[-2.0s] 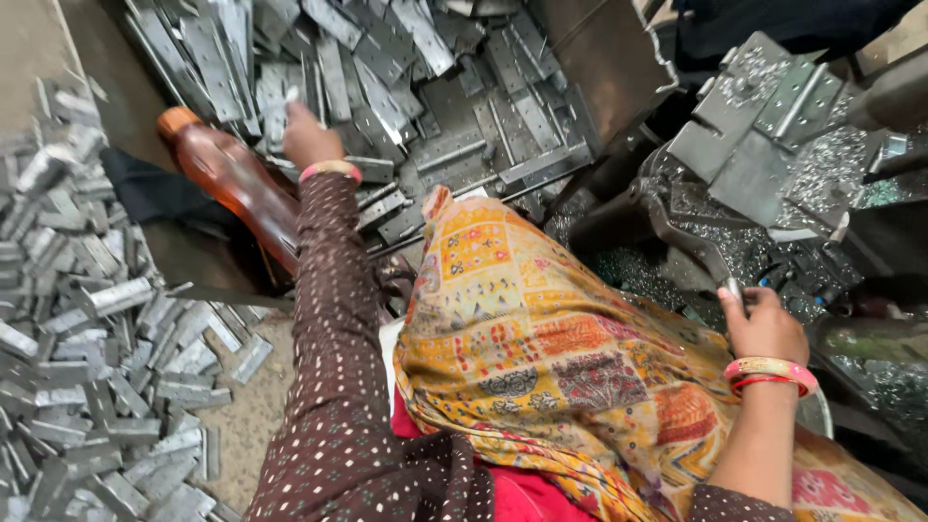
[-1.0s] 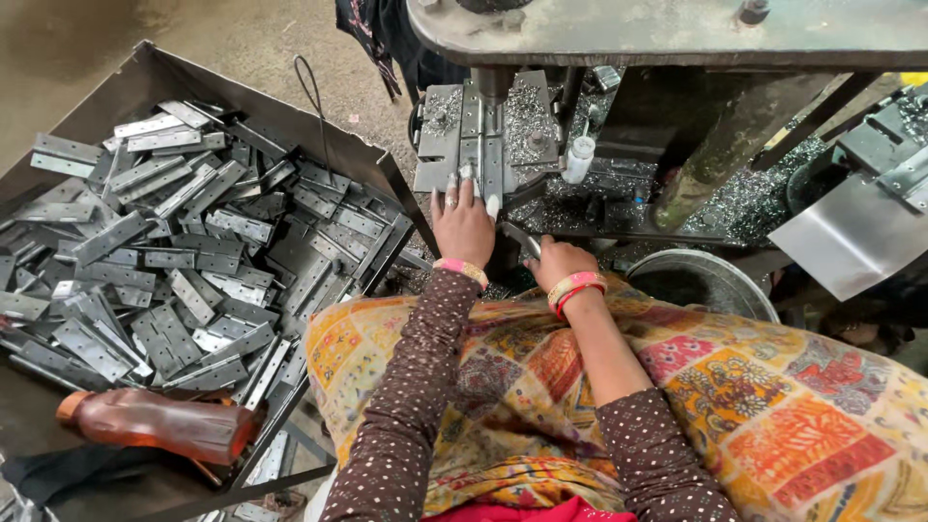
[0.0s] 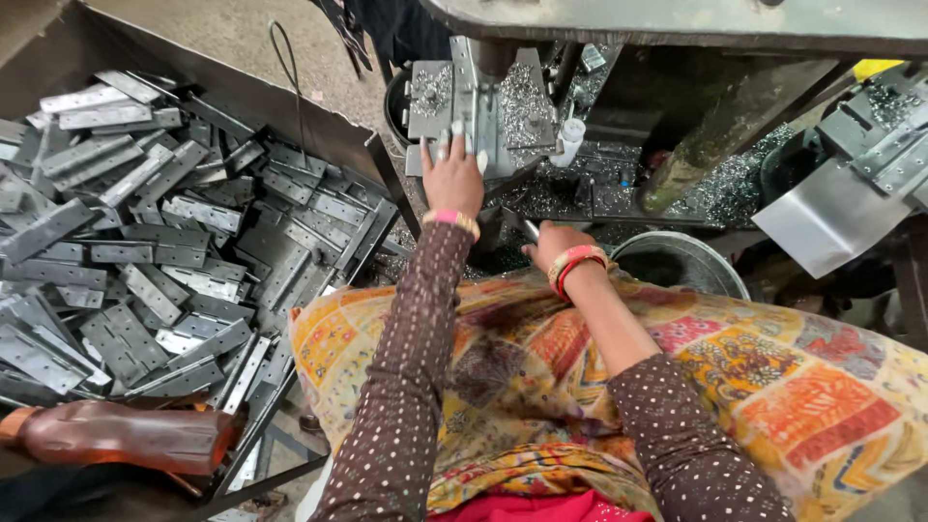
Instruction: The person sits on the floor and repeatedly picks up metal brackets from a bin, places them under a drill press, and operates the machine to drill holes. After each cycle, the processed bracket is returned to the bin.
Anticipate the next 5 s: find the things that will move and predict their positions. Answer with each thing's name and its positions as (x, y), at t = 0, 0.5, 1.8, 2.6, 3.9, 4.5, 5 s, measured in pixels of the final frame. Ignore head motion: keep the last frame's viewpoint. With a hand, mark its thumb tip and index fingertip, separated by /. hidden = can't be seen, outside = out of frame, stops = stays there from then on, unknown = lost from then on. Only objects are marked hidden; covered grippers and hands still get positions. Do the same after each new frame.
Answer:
bent metal lever handle: (519, 223) (514, 238) (512, 239) (511, 220) (516, 242) (514, 232) (519, 235)
steel hinge bracket: (473, 116) (475, 116) (473, 91) (468, 100) (476, 131) (473, 105) (480, 107)
left hand: (475, 165)/(469, 168) (479, 158)/(471, 150) (469, 133)/(467, 136) (463, 139)/(453, 137) (475, 178)/(465, 171) (474, 164)/(466, 164) (484, 154)/(476, 151)
right hand: (530, 255)/(552, 247) (524, 272)/(547, 267) (524, 270)/(539, 269) (544, 205)/(563, 198) (526, 271)/(546, 277) (525, 269)/(545, 281) (529, 262)/(545, 264)

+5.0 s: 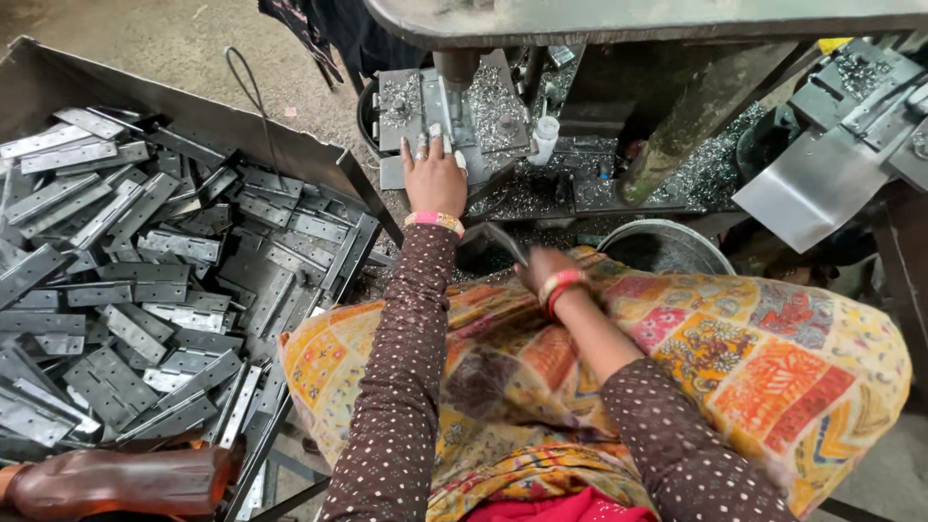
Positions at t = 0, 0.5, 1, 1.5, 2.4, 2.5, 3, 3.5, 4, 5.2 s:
bent metal lever handle: (500, 236) (503, 234) (495, 239) (502, 249) (476, 219) (477, 222) (490, 222) (498, 231) (492, 246) (500, 239)
steel hinge bracket: (448, 113) (453, 119) (437, 102) (442, 105) (436, 96) (436, 96) (436, 96) (436, 96) (436, 96) hidden
steel hinge bracket: hidden hidden hidden hidden (131, 326) (133, 332) (270, 250) (455, 174) (443, 145) (445, 115)
left hand: (457, 160)/(449, 157) (458, 172)/(451, 167) (456, 165)/(448, 159) (445, 147)/(443, 150) (160, 345)/(130, 349) (146, 353)/(130, 358) (276, 287)/(251, 267) (456, 216)/(436, 199) (454, 186)/(441, 177) (457, 163)/(447, 161)
right hand: (513, 262)/(529, 262) (513, 265)/(531, 261) (511, 268)/(529, 273) (518, 281)/(536, 288) (522, 226)/(543, 214) (521, 225)/(543, 213) (508, 236)/(530, 222) (507, 248)/(530, 239) (513, 276)/(531, 279) (511, 267)/(531, 264)

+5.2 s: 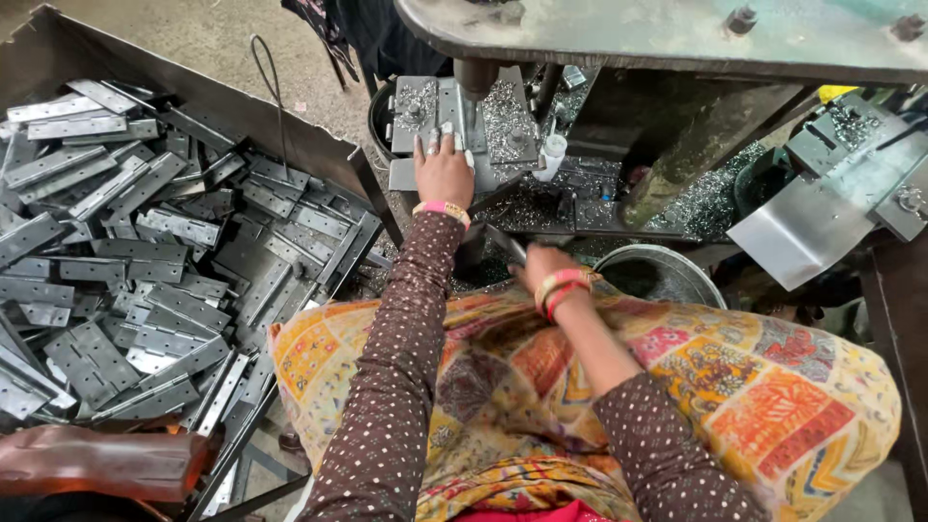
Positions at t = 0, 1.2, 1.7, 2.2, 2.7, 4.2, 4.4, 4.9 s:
steel hinge bracket: (460, 116) (458, 111) (469, 155) (436, 155) (463, 134) (458, 116) (461, 115) (462, 93)
left hand: (467, 164)/(457, 161) (457, 153)/(451, 149) (455, 185)/(447, 183) (430, 182)/(415, 174) (466, 171)/(453, 164) (465, 159)/(460, 165) (465, 170)/(458, 171) (461, 143)/(455, 148)
right hand: (512, 271)/(531, 269) (513, 241)/(541, 238) (525, 221)/(547, 215) (524, 222)/(543, 215) (514, 273)/(532, 265) (516, 279)/(532, 278) (514, 276)/(529, 277) (518, 279)/(537, 290)

